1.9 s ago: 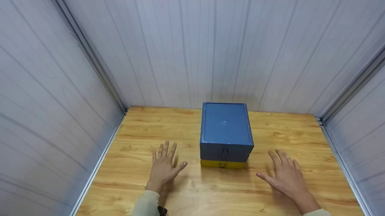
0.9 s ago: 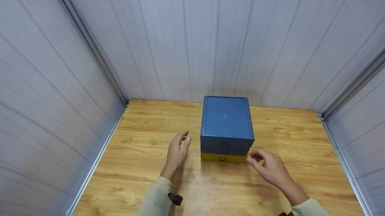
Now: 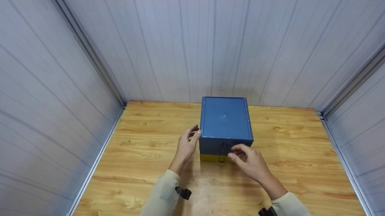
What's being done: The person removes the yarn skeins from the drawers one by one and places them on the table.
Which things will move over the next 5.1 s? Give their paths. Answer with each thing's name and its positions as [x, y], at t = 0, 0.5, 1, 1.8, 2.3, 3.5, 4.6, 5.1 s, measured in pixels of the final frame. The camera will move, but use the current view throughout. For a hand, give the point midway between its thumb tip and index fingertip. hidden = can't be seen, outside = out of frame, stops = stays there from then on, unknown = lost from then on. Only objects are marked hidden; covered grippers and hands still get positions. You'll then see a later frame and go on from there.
upper blue plastic drawer: [224, 146] [224, 146] [224, 147] [227, 154] [228, 160] [228, 168] stops
right hand: [227, 151] [222, 150] [222, 151] [224, 165] [225, 174] [227, 192] [242, 176] [237, 163]

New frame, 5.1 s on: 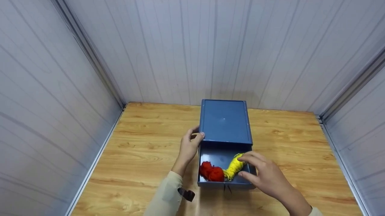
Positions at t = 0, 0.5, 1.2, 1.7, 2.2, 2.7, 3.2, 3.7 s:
yellow yarn skein: [235, 166] [233, 167] [230, 165] [233, 161] [243, 155] [261, 149] [268, 150] [265, 151]
right hand: [236, 166] [232, 163] [226, 165] [229, 161] [240, 155] [258, 149] [265, 148] [262, 150]

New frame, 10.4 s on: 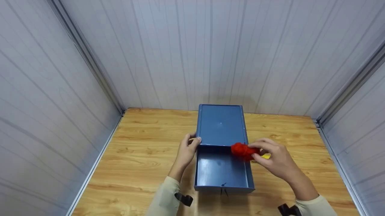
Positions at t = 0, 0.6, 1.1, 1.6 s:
red yarn skein: [244, 151] [260, 150] [269, 153] [283, 156]
right hand: [249, 150] [264, 149] [273, 151] [287, 155]

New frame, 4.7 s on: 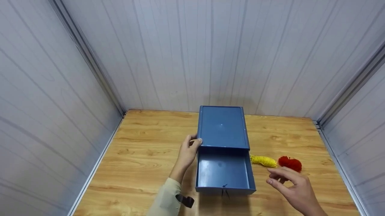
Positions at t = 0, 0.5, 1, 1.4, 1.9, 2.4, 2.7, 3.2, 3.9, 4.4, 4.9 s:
upper blue plastic drawer: [225, 174] [225, 174] [225, 174] [225, 174] [225, 173] [225, 170] [224, 167] [224, 163] [222, 156] stops
right hand: [265, 174] [252, 186] [240, 198] [231, 203] [225, 202] [225, 193] [224, 188] [224, 177] [221, 162] [221, 159] [223, 167]

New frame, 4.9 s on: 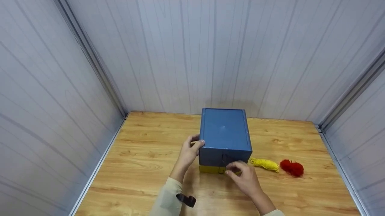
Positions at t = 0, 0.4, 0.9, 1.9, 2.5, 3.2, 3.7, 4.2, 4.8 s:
lower blue plastic drawer: hidden hidden [223, 164] [224, 175] [225, 181] stops
right hand: [224, 169] [219, 172] [220, 175] [221, 195] [224, 207] [227, 205] [234, 191] [232, 181] [226, 181]

